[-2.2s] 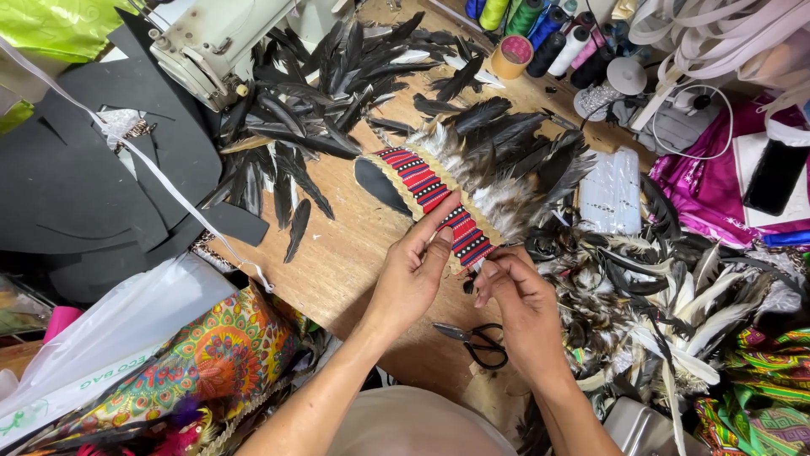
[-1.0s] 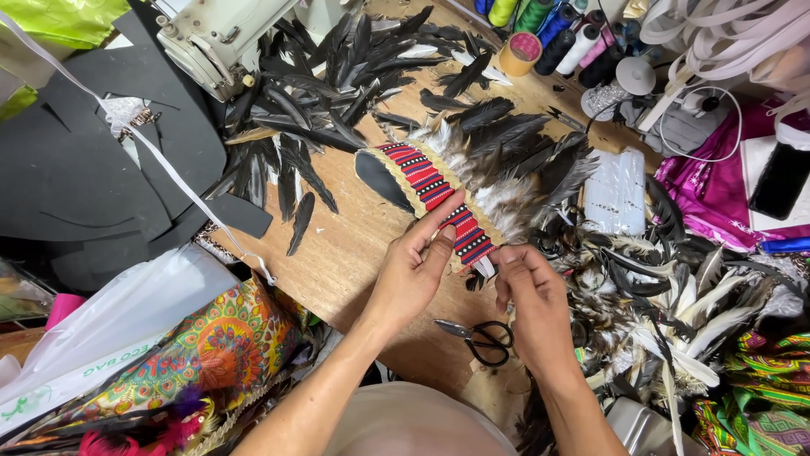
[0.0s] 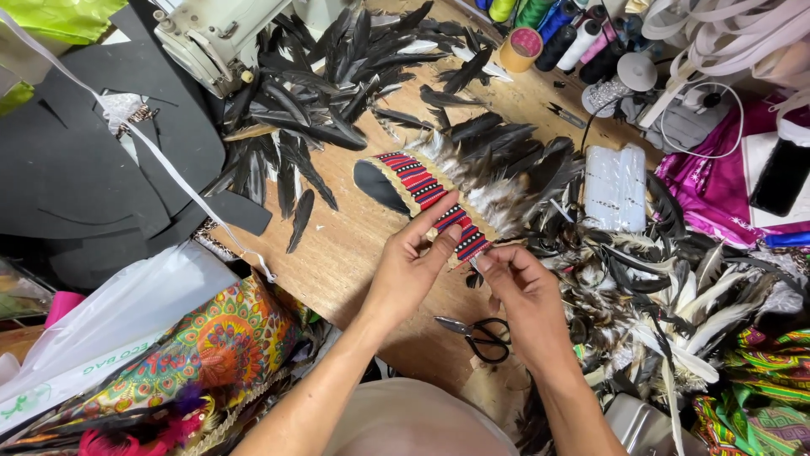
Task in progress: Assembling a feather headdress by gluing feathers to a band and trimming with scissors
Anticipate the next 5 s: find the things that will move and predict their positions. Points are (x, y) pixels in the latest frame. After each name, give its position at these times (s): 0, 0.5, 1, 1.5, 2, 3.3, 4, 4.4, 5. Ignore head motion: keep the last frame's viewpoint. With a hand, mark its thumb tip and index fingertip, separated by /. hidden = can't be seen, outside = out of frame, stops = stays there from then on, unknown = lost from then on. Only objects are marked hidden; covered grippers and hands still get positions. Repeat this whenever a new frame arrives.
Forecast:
feather headdress with red striped band: (466, 190) (466, 192) (466, 188) (467, 187) (466, 181) (473, 194) (472, 226) stops
left hand: (462, 236)/(459, 193) (482, 242)/(464, 197) (482, 235)/(467, 192) (480, 234)/(469, 191) (474, 233)/(473, 199) (469, 240)/(480, 218) (471, 253)/(482, 230) (467, 260)/(479, 238) (465, 255)/(475, 234)
right hand: (481, 258)/(480, 264) (482, 262)/(481, 269) (485, 267)/(486, 272) (487, 268)/(486, 275) (486, 264)/(487, 273) (499, 275)/(498, 262) (483, 286)/(484, 281) (481, 283)/(477, 280) (480, 275)/(476, 273)

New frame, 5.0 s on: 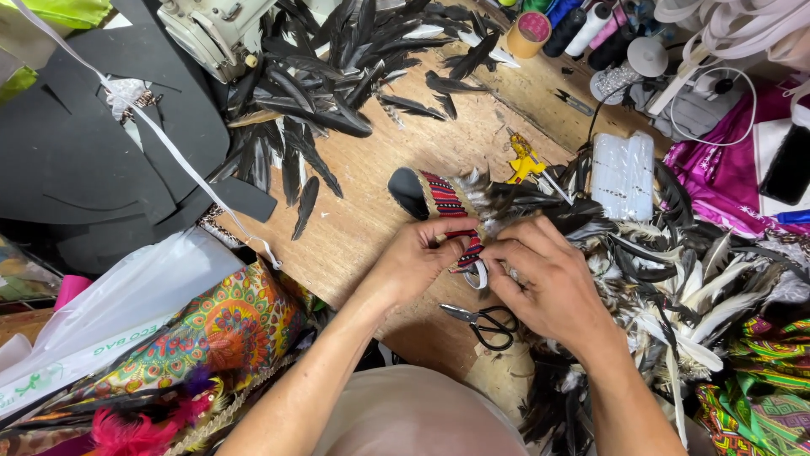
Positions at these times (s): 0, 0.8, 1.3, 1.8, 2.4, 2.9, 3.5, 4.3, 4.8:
feather headdress with red striped band: (481, 215) (472, 220) (467, 172) (465, 170) (466, 176) (484, 198) (500, 213) (463, 178) (484, 204)
left hand: (471, 241)/(481, 220) (456, 230)/(466, 215) (475, 222)/(482, 203) (477, 229)/(486, 209) (469, 227)/(480, 206) (443, 220)/(459, 196) (463, 237)/(476, 216) (429, 226)/(435, 199) (459, 266)/(479, 243)
right hand: (487, 260)/(483, 258) (516, 235)/(489, 214) (509, 245)/(496, 256) (482, 237)/(490, 242) (487, 247)/(501, 251) (494, 274)/(507, 252) (498, 273)/(494, 260) (508, 275)/(502, 277) (481, 264)/(483, 273)

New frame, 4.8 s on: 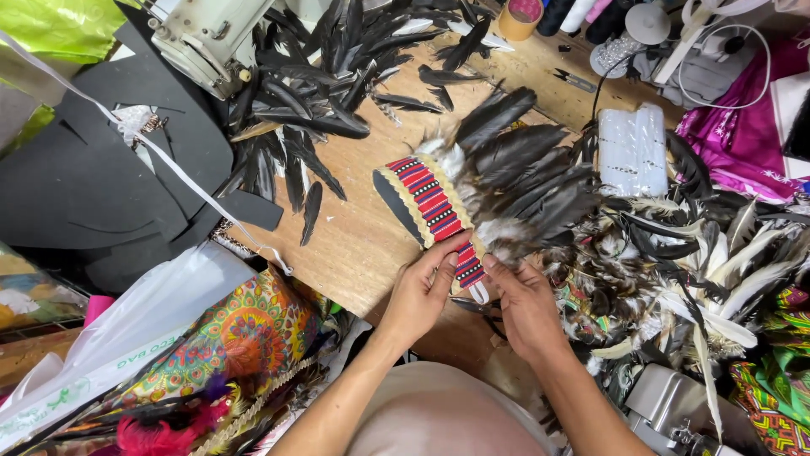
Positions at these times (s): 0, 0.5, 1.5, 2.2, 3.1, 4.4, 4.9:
feather headdress with red striped band: (478, 193) (486, 230) (403, 175) (424, 212) (445, 157) (446, 122) (573, 117)
left hand: (458, 258)/(476, 232) (447, 273)/(440, 267) (395, 235)/(390, 247) (414, 267)/(406, 285) (435, 217)/(432, 220) (439, 179)/(435, 186) (554, 193)/(535, 222)
right hand: (482, 253)/(484, 263) (487, 287)/(491, 298) (502, 304)/(492, 312) (494, 319)/(487, 333) (491, 257)/(485, 261) (557, 146)/(551, 140) (544, 262)/(538, 262)

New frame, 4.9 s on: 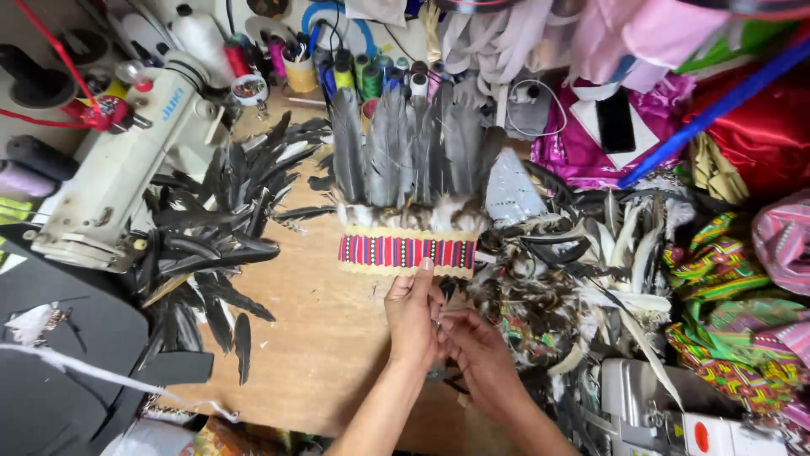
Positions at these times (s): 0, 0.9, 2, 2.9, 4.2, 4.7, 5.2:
feather headdress with red striped band: (411, 196) (457, 240) (449, 249) (452, 247) (381, 257) (332, 291) (333, 291)
small black binder clip: (444, 324) (492, 336) (523, 347) (506, 351) (405, 332) (325, 352) (327, 354)
left hand: (426, 260)/(422, 289) (471, 319)/(460, 337) (471, 325)/(474, 327) (489, 331)/(488, 343) (386, 321)/(387, 337) (313, 339)/(309, 347) outside
right hand: (446, 321)/(442, 323) (498, 357)/(493, 335) (532, 365)/(521, 347) (520, 353)/(516, 359) (468, 372)/(461, 366) (458, 431)/(463, 433) (429, 453)/outside

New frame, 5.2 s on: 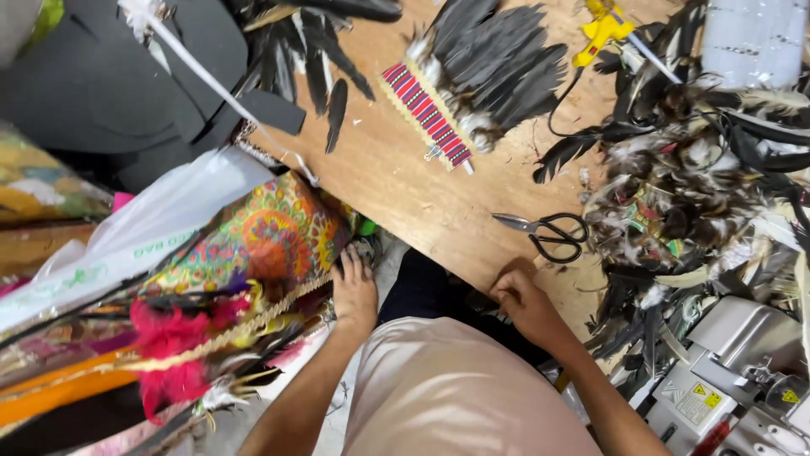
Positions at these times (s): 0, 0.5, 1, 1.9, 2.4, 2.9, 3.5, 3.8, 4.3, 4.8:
feather headdress with red striped band: (462, 91) (462, 91) (462, 91) (462, 91) (473, 81) (478, 80) (476, 59) stops
yellow hot glue gun: (602, 30) (602, 30) (602, 30) (604, 18) (609, 122) (550, 159) (546, 124) (546, 120) (543, 118) (531, 122)
gold zigzag trim strip: (259, 319) (272, 370) (352, 255) (360, 215) (339, 203) (346, 213) stops
small black binder clip: (433, 152) (433, 152) (433, 152) (433, 152) (448, 150) (451, 149) (455, 130) stops
left hand: (368, 285)/(368, 272) (424, 365)/(423, 370) (464, 262)/(470, 261) (425, 210)/(428, 216) (433, 127)/(419, 121) (451, 119)/(413, 128) (454, 101)/(423, 100) stops
right hand: (500, 286)/(497, 294) (451, 276)/(441, 281) (484, 251)/(473, 273) (587, 41)/(611, 54) (582, 135)/(588, 130) (556, 180)/(553, 176) (558, 142)/(556, 136) (554, 138)/(554, 135) (550, 136)/(550, 140) (538, 140)/(541, 143)

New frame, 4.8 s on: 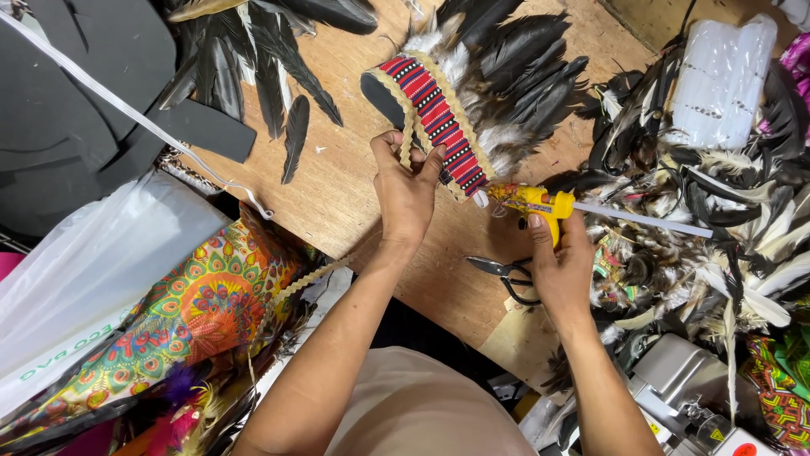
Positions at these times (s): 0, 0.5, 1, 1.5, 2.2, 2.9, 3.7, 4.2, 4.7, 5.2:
feather headdress with red striped band: (468, 98) (468, 99) (468, 101) (467, 101) (469, 100) (463, 96) (437, 119) stops
yellow hot glue gun: (538, 205) (530, 213) (522, 217) (531, 220) (543, 208) (553, 193) (601, 46) stops
small black binder clip: (444, 177) (445, 178) (444, 179) (445, 178) (446, 177) (443, 176) (406, 191) stops
left hand: (441, 146)/(408, 140) (442, 150)/(408, 141) (443, 150)/(410, 142) (444, 150)/(410, 142) (444, 149)/(410, 142) (443, 146)/(408, 139) (380, 190)/(380, 165) (431, 240)/(429, 243) (422, 214)/(421, 218) (424, 210)/(420, 216)
right hand: (536, 212)/(537, 211) (525, 226)/(529, 220) (517, 231)/(521, 229) (527, 229)/(530, 230) (538, 219)/(541, 213) (549, 204)/(549, 202) (572, 137)/(567, 147) (459, 222)/(450, 226) (449, 197)/(453, 207) (446, 195)/(454, 206)

